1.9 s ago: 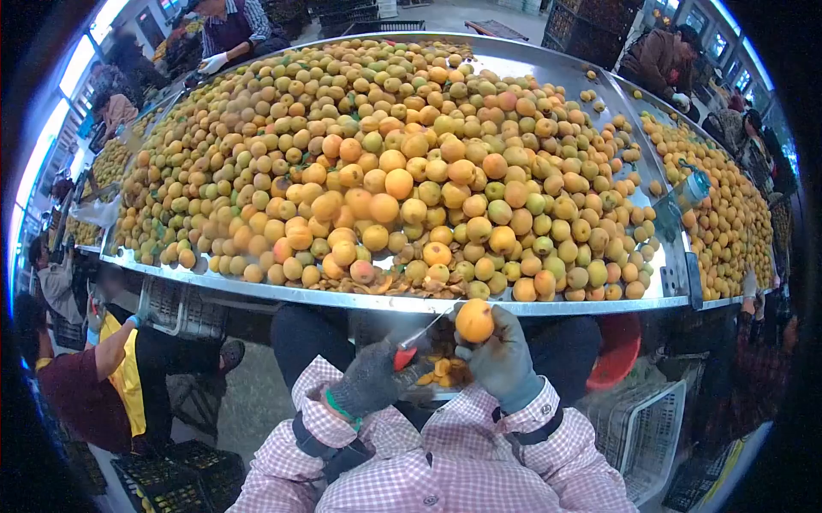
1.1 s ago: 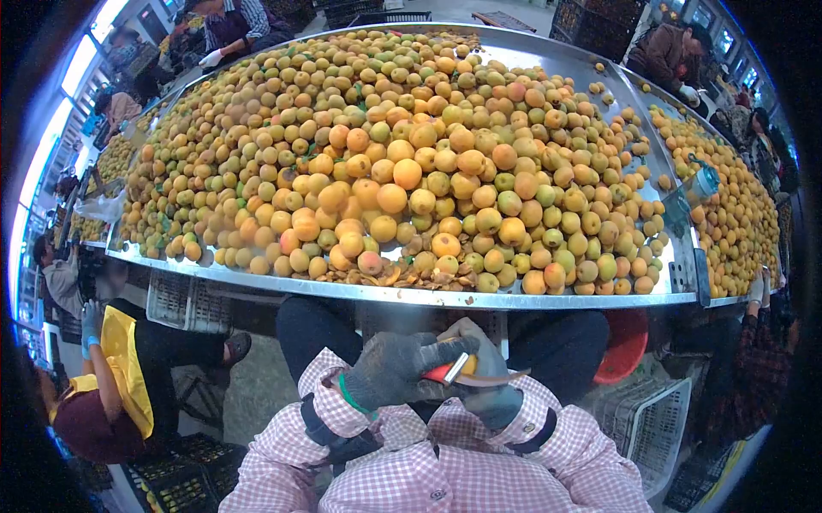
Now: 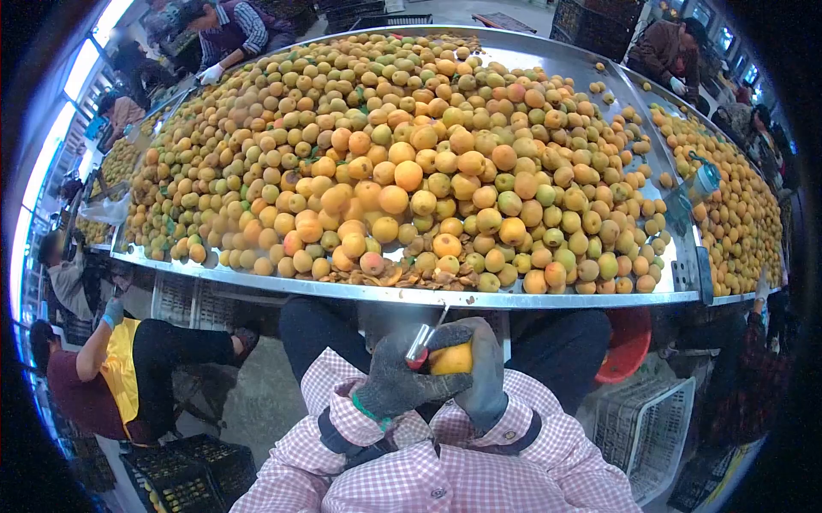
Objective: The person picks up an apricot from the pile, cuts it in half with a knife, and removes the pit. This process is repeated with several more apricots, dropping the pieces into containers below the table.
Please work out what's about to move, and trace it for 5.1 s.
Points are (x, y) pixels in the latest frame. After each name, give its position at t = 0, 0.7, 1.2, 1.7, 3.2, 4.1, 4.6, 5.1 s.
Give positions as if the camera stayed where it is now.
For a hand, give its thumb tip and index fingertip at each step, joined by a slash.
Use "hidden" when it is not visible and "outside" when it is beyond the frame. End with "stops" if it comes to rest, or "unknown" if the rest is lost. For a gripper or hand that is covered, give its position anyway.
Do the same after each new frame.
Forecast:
red-handled curved knife: (421, 341) (404, 331) (464, 390) (408, 311) (326, 292) (324, 301) (347, 307) (381, 321)
orange apricot: (451, 358) (446, 349) (442, 343) (438, 337) hidden hidden hidden hidden
left hand: (469, 384)/(462, 334) (448, 368)/(436, 321) (448, 400)/(477, 344) (454, 341)/(447, 313) (347, 305)/(362, 304) (339, 302)/(351, 303) (364, 320)/(372, 318) unknown
right hand: (452, 348)/(443, 329) (461, 335)/(439, 332) (449, 336)/(427, 340) (425, 361)/(444, 336) (455, 369)/(459, 360) (446, 314)/(451, 310) (425, 316)/(419, 314) unknown

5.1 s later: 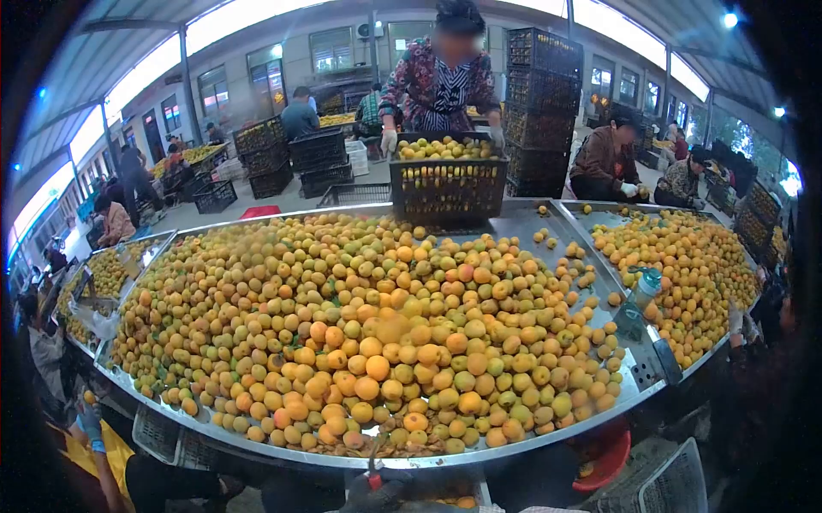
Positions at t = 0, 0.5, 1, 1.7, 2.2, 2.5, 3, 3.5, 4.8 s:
red-handled curved knife: (366, 483) (412, 496) (405, 497) (407, 508) (361, 486) (349, 485) (386, 506) (383, 507) (360, 489)
orange apricot: hidden hidden outside outside outside (448, 509) outside outside outside

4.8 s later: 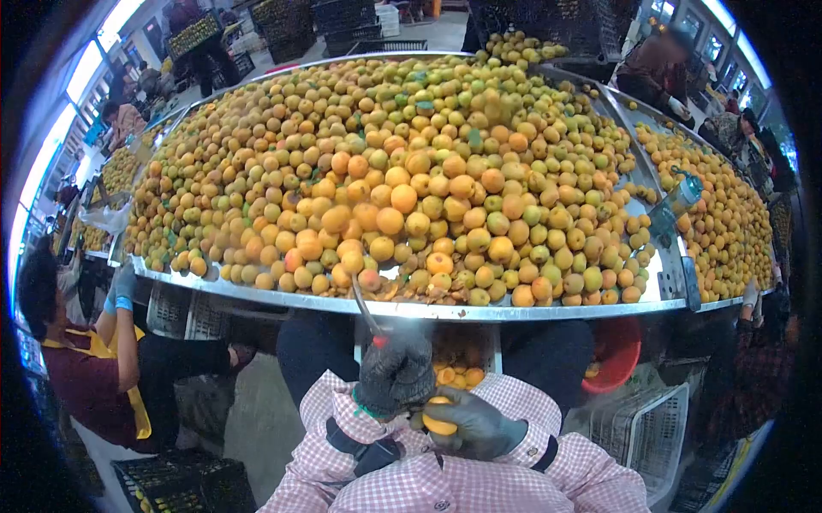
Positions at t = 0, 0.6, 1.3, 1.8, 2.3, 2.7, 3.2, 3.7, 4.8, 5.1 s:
red-handled curved knife: (374, 330) (364, 325) (370, 348) (330, 355) (349, 350) (342, 354) (353, 369) (363, 388) (342, 348) (352, 347)
orange apricot: (439, 416) (441, 390) (436, 403) (547, 238) (444, 406) (430, 407) (431, 419) (424, 437) (445, 389) (448, 370)
left hand: (394, 342)/(410, 356) (378, 312)/(392, 293) (402, 330)/(398, 334) (365, 342)/(362, 328) (379, 344)/(381, 339) (375, 348)/(377, 342) (387, 391)/(402, 365) (379, 409)/(397, 419) (362, 343)/(368, 342) (379, 341)/(380, 342)
right hand: (427, 403)/(417, 397) (428, 392)/(433, 372) (428, 404)/(420, 387) (532, 252)/(525, 212) (438, 408)/(432, 385) (419, 412)/(420, 387) (422, 423)/(414, 402) (427, 432)/(400, 425) (436, 381)/(425, 380) (443, 362)/(436, 355)

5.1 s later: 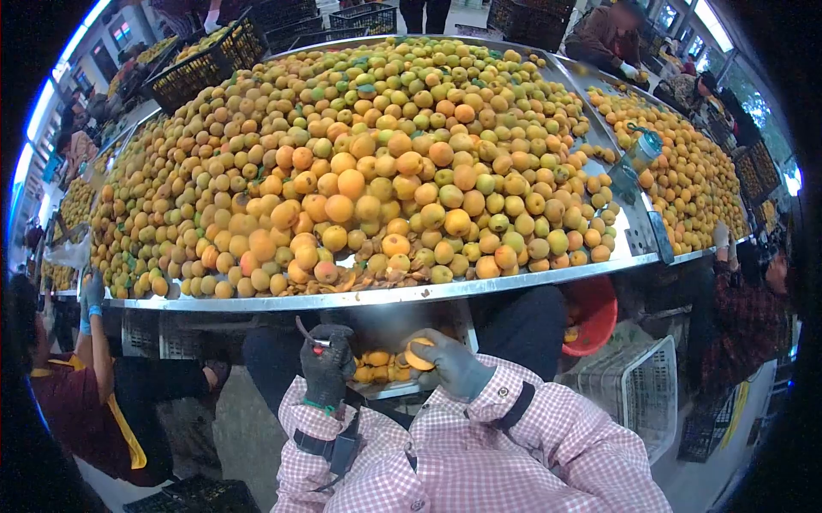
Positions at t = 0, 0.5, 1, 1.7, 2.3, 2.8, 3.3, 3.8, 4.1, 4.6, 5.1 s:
red-handled curved knife: (316, 344) (340, 348) (384, 355) (394, 363) (405, 371) (423, 388) (422, 397) (422, 398) (428, 395) (412, 377) (412, 388)
yellow-green apricot: hidden hidden hidden hidden (455, 372) (469, 390) (447, 393) (444, 396) (442, 393) (443, 375) (467, 360)
left hand: (343, 334)/(344, 334) (368, 344)/(365, 345) (399, 360)/(387, 342) (441, 367)/(438, 352) (430, 373)/(422, 356) (439, 405)/(423, 385) (426, 421)/(417, 396) (423, 415)/(418, 395) (427, 408)/(423, 388) (424, 391)/(409, 361) (416, 403)/(409, 370)
right hand: (413, 346)/(406, 340) (438, 264)/(434, 243) (398, 342)/(387, 330) (431, 386)/(424, 376) (441, 382)/(434, 354) (455, 415)/(445, 378) (432, 419)/(425, 377) (429, 419)/(425, 388) (426, 415)/(424, 393) (437, 388)/(429, 352) (458, 382)/(451, 340)

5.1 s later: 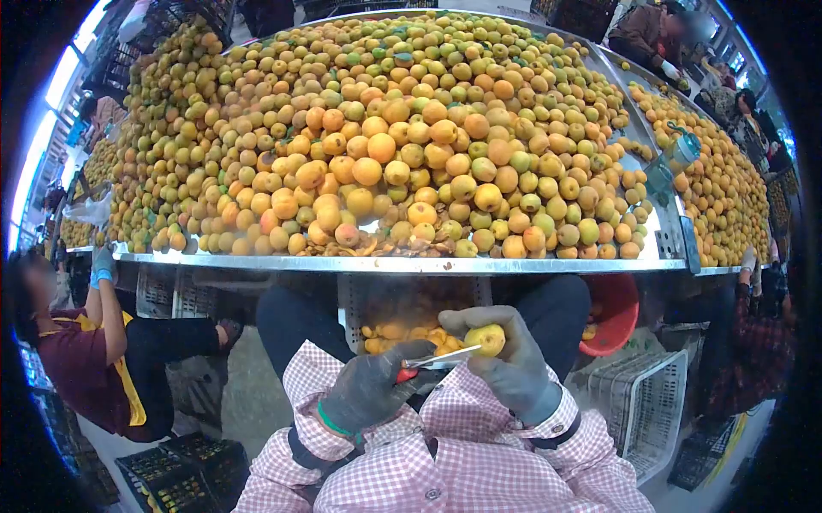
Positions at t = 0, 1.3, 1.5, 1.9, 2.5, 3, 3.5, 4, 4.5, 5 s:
red-handled curved knife: (421, 364) (423, 350) (413, 345) (414, 338) (416, 330) (419, 324) (413, 333) (391, 333) (354, 317) (374, 325)
yellow-green apricot: (484, 340) (445, 319) (432, 322) (431, 326) (430, 318) (429, 311) (430, 318) (417, 356) (422, 346) (437, 331)
left hand: (424, 380)/(421, 344) (441, 367)/(424, 342) (422, 364)/(405, 342) (426, 363)/(403, 333) (430, 354)/(414, 315) (420, 341)/(405, 312) (412, 349)/(403, 327) (427, 370)/(404, 320) (406, 342)/(395, 327) (413, 332)/(406, 326)
right hand: (472, 362)/(469, 316) (434, 331)/(428, 305) (428, 334)/(419, 307) (422, 348)/(416, 308) (425, 337)/(423, 292) (441, 310)/(415, 291) (428, 321)/(430, 288) (420, 379)/(418, 337) (447, 361)/(432, 328) (438, 338)/(431, 310)

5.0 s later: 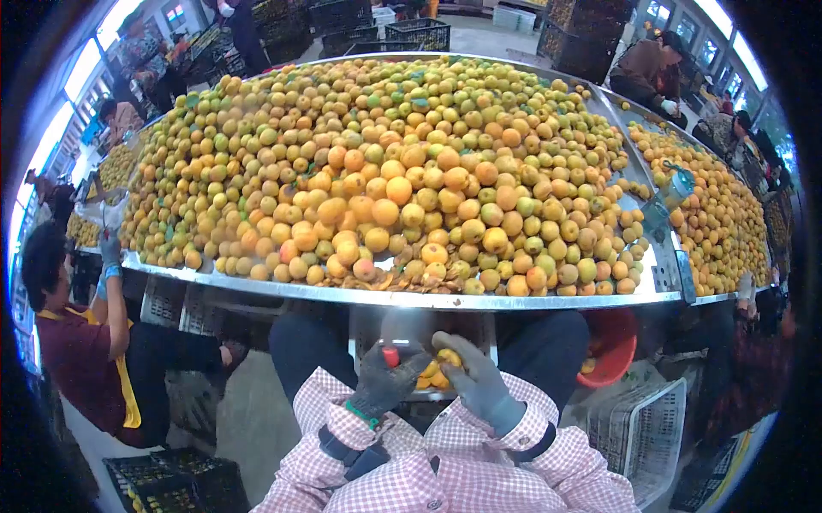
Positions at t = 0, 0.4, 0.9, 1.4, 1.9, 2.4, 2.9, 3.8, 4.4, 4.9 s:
red-handled curved knife: (390, 351) (381, 339) (372, 330) (350, 330) (360, 355) (363, 336) (309, 274) (334, 336) (394, 339) (422, 373)
yellow-green apricot: (447, 359) (431, 402) (447, 389) (441, 387) (434, 408) (430, 401) (439, 304) hidden hidden hidden
yellow-orange apricot: hidden hidden hidden hidden hidden hidden hidden hidden (457, 339) (470, 366)
left hand: (425, 358)/(420, 353) (428, 358)/(414, 353) (414, 329)/(410, 316) (385, 323)/(382, 317) (389, 363)/(391, 356) (383, 326)/(391, 344) (331, 258)/(338, 259) (355, 327)/(355, 327) (409, 336)/(401, 328) (439, 391)/(439, 377)
right hand: (448, 364)/(442, 340) (434, 382)/(404, 391) (440, 372)/(427, 374) (429, 397)/(424, 369) (428, 415)/(414, 395) (423, 402)/(413, 396) (443, 276)/(427, 294) (437, 315)/(435, 293) (467, 310)/(442, 305) (453, 384)/(453, 350)

